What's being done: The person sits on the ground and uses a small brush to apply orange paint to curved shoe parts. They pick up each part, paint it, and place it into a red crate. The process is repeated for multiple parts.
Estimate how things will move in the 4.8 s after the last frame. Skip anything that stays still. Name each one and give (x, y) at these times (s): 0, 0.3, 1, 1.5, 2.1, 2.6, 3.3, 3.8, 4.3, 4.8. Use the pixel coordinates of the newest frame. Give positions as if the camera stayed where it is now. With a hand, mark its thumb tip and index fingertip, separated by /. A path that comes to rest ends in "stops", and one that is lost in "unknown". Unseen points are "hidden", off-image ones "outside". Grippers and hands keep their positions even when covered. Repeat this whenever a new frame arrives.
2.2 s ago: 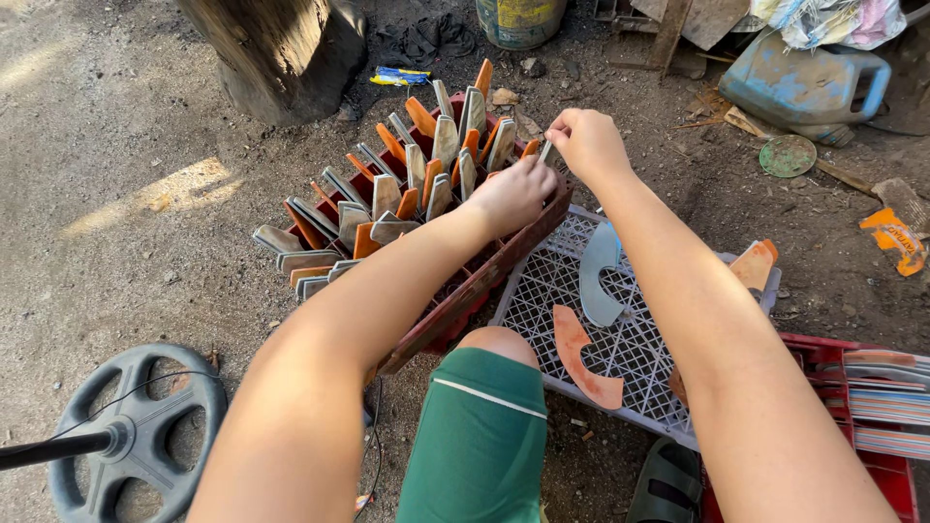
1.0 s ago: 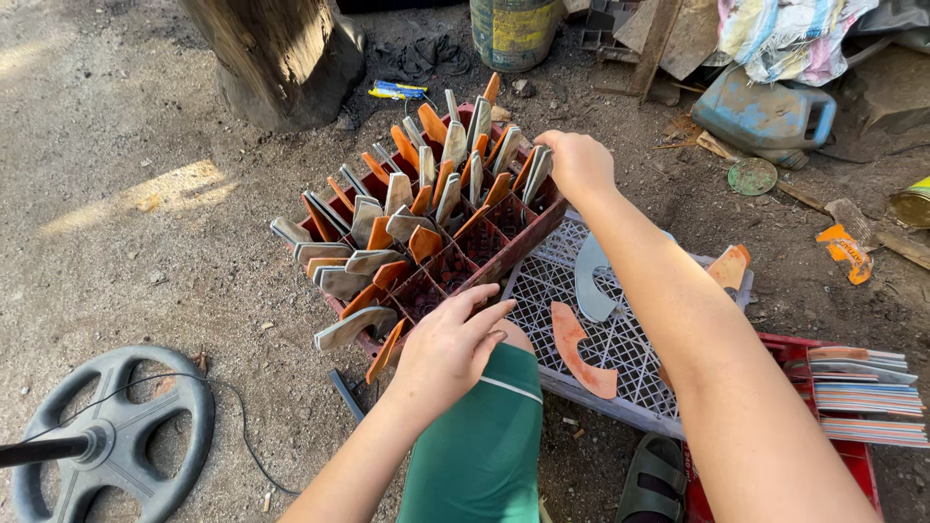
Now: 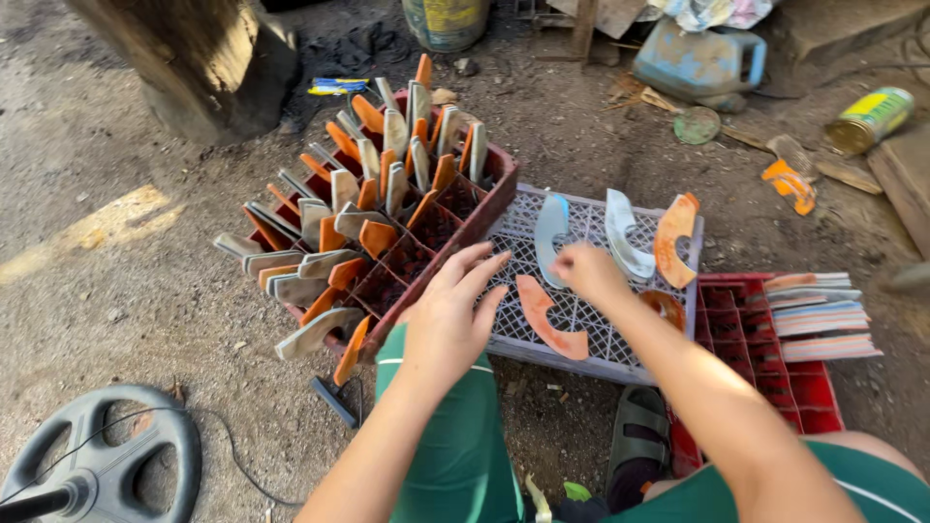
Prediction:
orange curved shoe part: (542, 321) (556, 326) (557, 321) (598, 302) (589, 301) (620, 281) (629, 294) (615, 288) (632, 286) (633, 284)
blue and white toothbrush: hidden (703, 354) (675, 331) (665, 328) (691, 321) (721, 318) (657, 337) (669, 341) (704, 331) (689, 329)
left hand: (505, 291)/(503, 255) (555, 276)/(535, 250) (549, 337)/(558, 326) (610, 313)/(588, 296) (596, 309)/(590, 294) (615, 284)/(622, 290) (615, 289)/(625, 306) (609, 299)/(613, 299) (615, 296)/(628, 297) (609, 290)/(625, 300)
right hand: (553, 264)/(560, 260) (565, 348)/(577, 324) (684, 352)/(695, 337) (679, 347)/(688, 330) (705, 340)/(709, 333) (734, 350)/(735, 334) (680, 346)/(682, 333) (675, 354)/(689, 355) (698, 343)/(706, 342) (699, 349)/(706, 340)

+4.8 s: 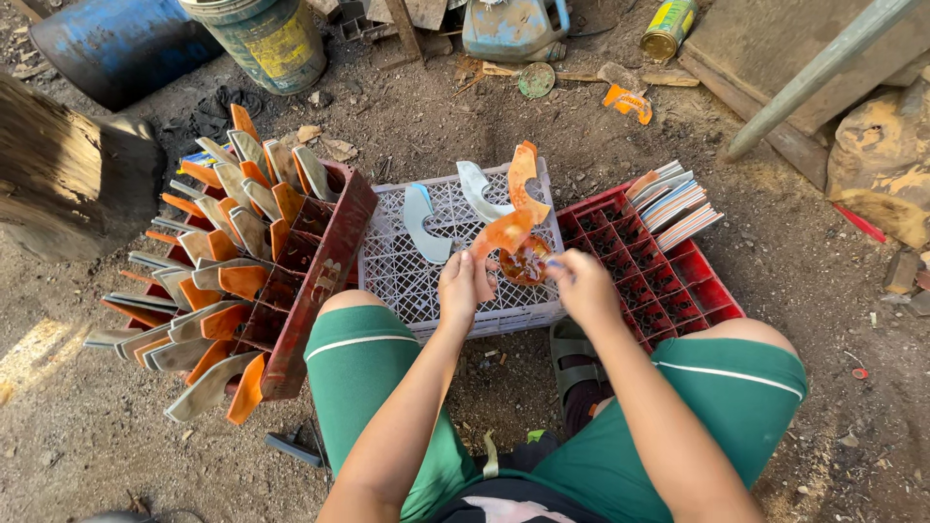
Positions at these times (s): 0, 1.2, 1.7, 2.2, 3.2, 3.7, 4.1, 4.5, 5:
orange curved shoe part: (491, 241) (488, 244) (482, 242) (477, 256) (502, 241) (514, 253) (507, 244) (511, 238) (493, 229)
blue and white toothbrush: (542, 259) (529, 260) (526, 265) (569, 244) (533, 269) (560, 252) (552, 253) (563, 251) (516, 284)
left hand: (464, 253)/(483, 256) (459, 250)/(472, 256) (446, 253)/(469, 256) (462, 251)/(475, 260) (484, 283)/(483, 258) (485, 291)/(486, 268) (488, 291)/(483, 264) (492, 291)/(483, 254) (484, 268)/(464, 238)
right hand: (550, 271)/(554, 261) (535, 266)/(538, 261) (540, 268)/(542, 260) (582, 260)/(582, 259) (542, 277)/(547, 270) (551, 268)/(555, 261) (555, 265)/(558, 256) (568, 263)/(573, 256) (525, 290)/(528, 278)

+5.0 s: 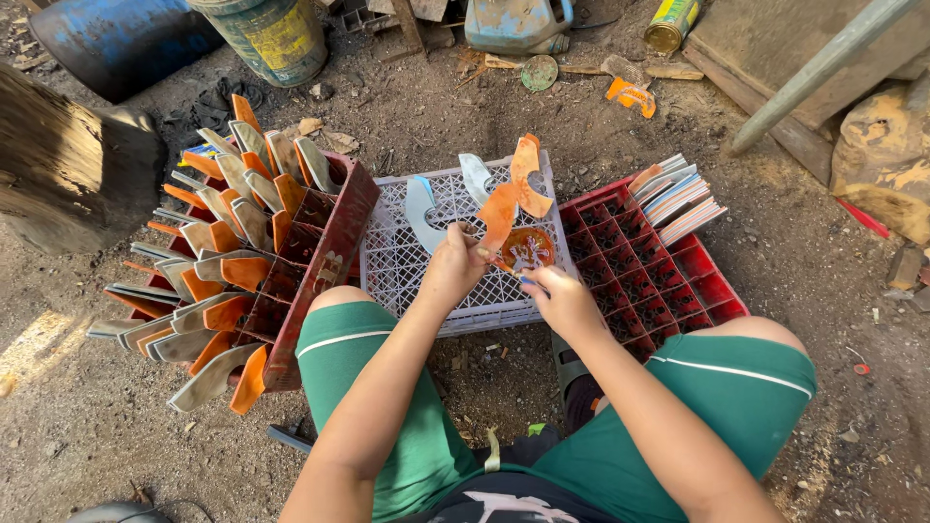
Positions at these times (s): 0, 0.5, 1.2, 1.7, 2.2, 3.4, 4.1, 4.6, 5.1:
orange curved shoe part: (497, 221) (492, 220) (511, 231) (518, 238) (517, 237) (528, 213) (515, 251) (497, 242) (511, 233)
blue and white toothbrush: (520, 276) (558, 255) (557, 253) (560, 249) (564, 239) (598, 210) (572, 237) (558, 254) (523, 279)
left hand: (487, 260)/(468, 229) (479, 259)/(462, 228) (489, 272)/(482, 236) (491, 275)/(488, 241) (494, 276)/(485, 242) (498, 259)/(477, 209) (486, 295)/(485, 268) (481, 285)/(472, 265) (485, 275)/(481, 255)
right hand: (529, 282)/(532, 270) (561, 267)/(565, 262) (556, 261)/(560, 250) (560, 255)/(564, 246) (564, 250)/(569, 243) (577, 232)/(576, 231) (571, 257)/(580, 254) (567, 269)/(567, 263) (543, 277)/(545, 273)

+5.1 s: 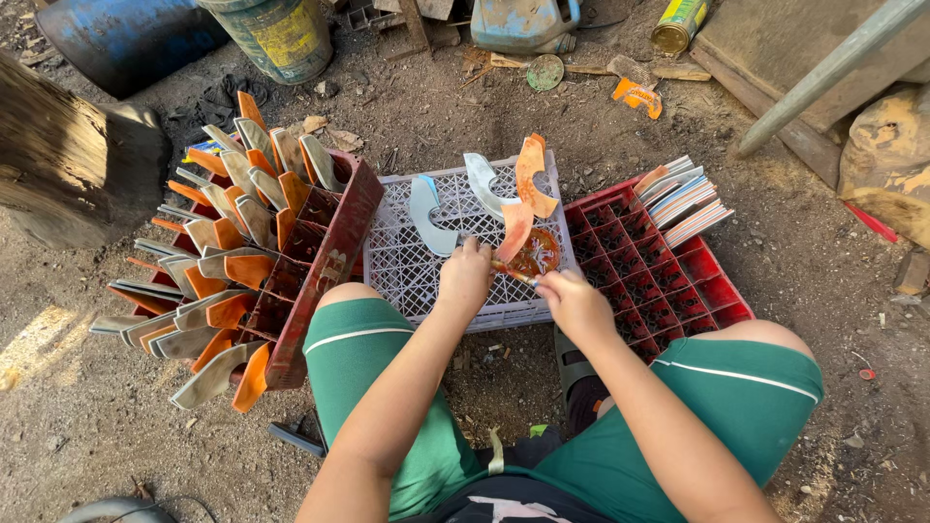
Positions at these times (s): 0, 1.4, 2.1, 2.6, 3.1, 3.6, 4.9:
orange curved shoe part: (516, 232) (513, 242) (517, 239) (506, 240) (522, 260) (497, 270) (510, 265)
blue and white toothbrush: (527, 279) (550, 253) (535, 264) (559, 257) (558, 249) (552, 267) (554, 255)
left hand: (490, 274)/(486, 254) (483, 274)/(483, 256) (484, 276)/(478, 229) (480, 274)/(477, 257) (484, 279)/(491, 260) (484, 264)/(514, 265) (492, 261)/(517, 259)
right hand: (548, 277)/(550, 273) (562, 263)/(563, 258) (546, 277)/(546, 269) (572, 263)/(572, 255) (569, 257)/(572, 251) (564, 269)/(571, 268) (564, 260)/(564, 253)

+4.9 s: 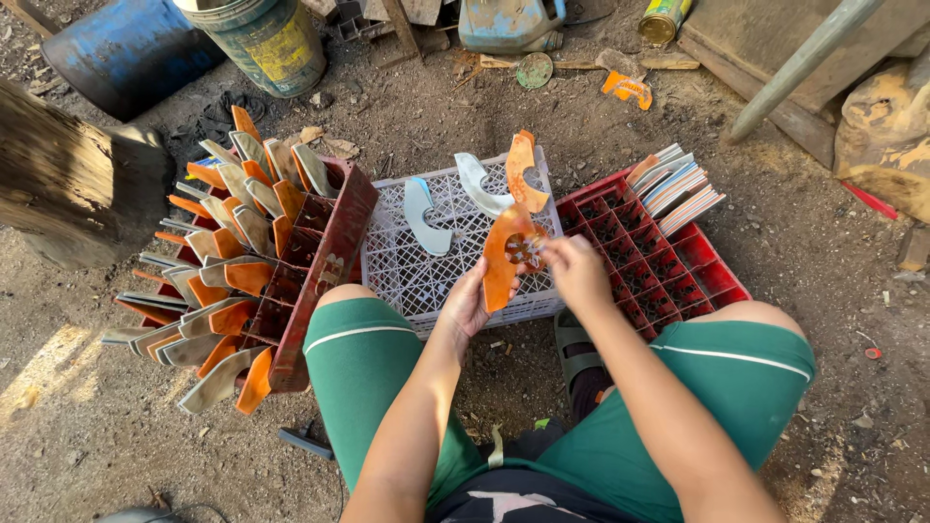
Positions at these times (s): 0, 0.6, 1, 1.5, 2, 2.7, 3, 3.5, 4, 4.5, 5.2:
orange curved shoe part: (497, 259) (486, 252) (482, 248) (490, 253) (481, 249) (491, 256) (490, 257) (473, 250) stops
blue and white toothbrush: (539, 247) (557, 236) (581, 206) (560, 224) (559, 235) (557, 223) (552, 231) (559, 234) (550, 239) (550, 226) (555, 231)
left hand: (479, 255)/(505, 252) (472, 256)/(495, 250) (466, 254)/(491, 249) (473, 258)/(497, 251) (461, 253)/(488, 246) (470, 256)/(496, 251) (471, 257)/(496, 252) (457, 254)/(481, 248) stops
right hand: (549, 251)/(550, 244) (560, 250)/(560, 242) (583, 227)/(580, 221) (564, 237)/(564, 228) (563, 244)/(559, 235) (565, 239)/(565, 227) (557, 242)/(556, 231) (577, 242)/(579, 240) (569, 242)/(571, 249) (569, 233)/(573, 250) (568, 249)/(565, 248)

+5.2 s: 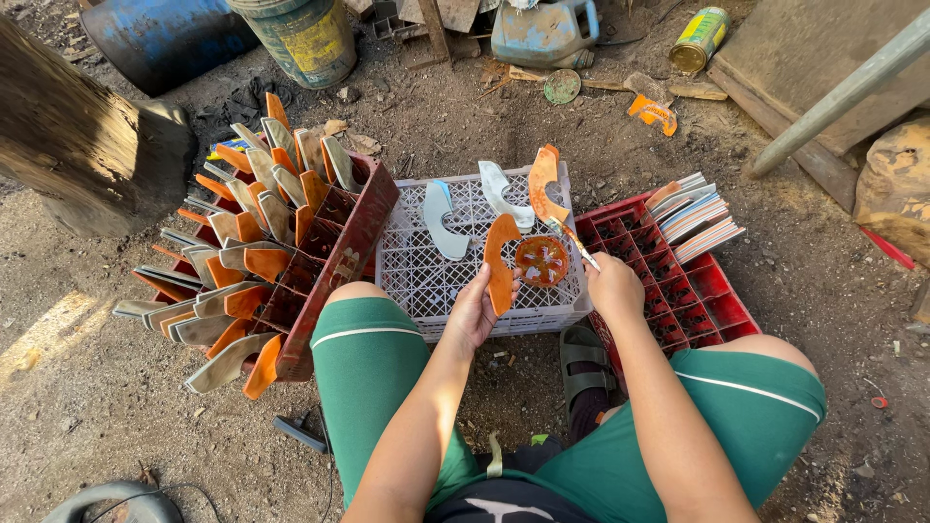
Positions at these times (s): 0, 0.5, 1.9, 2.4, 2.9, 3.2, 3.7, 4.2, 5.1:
orange curved shoe part: (497, 263) (496, 260) (391, 159) (368, 144) (361, 145) (365, 154) stops
blue and white toothbrush: (580, 247) (578, 251) (567, 263) stops
blue-grey curved shoe part stack: (436, 221) (436, 221) (436, 221) (436, 221) (436, 221) (429, 206) (430, 214) (449, 225) (448, 267)
left hand: (483, 264)/(506, 264) (487, 261)/(505, 262) (376, 154)/(394, 150) (352, 138)/(379, 136) (408, 173)/(407, 172) (410, 180)/(407, 178) (406, 202)/(393, 196) (436, 249)/(442, 249) (450, 276)/(455, 269)
right hand: (592, 266)/(588, 265) (582, 270)/(589, 271) (426, 142)/(434, 135) (370, 98)/(380, 103) (358, 107)/(367, 106) (353, 118)/(364, 107) (412, 159)/(421, 156) (459, 235)/(455, 239) (471, 282)/(484, 259)

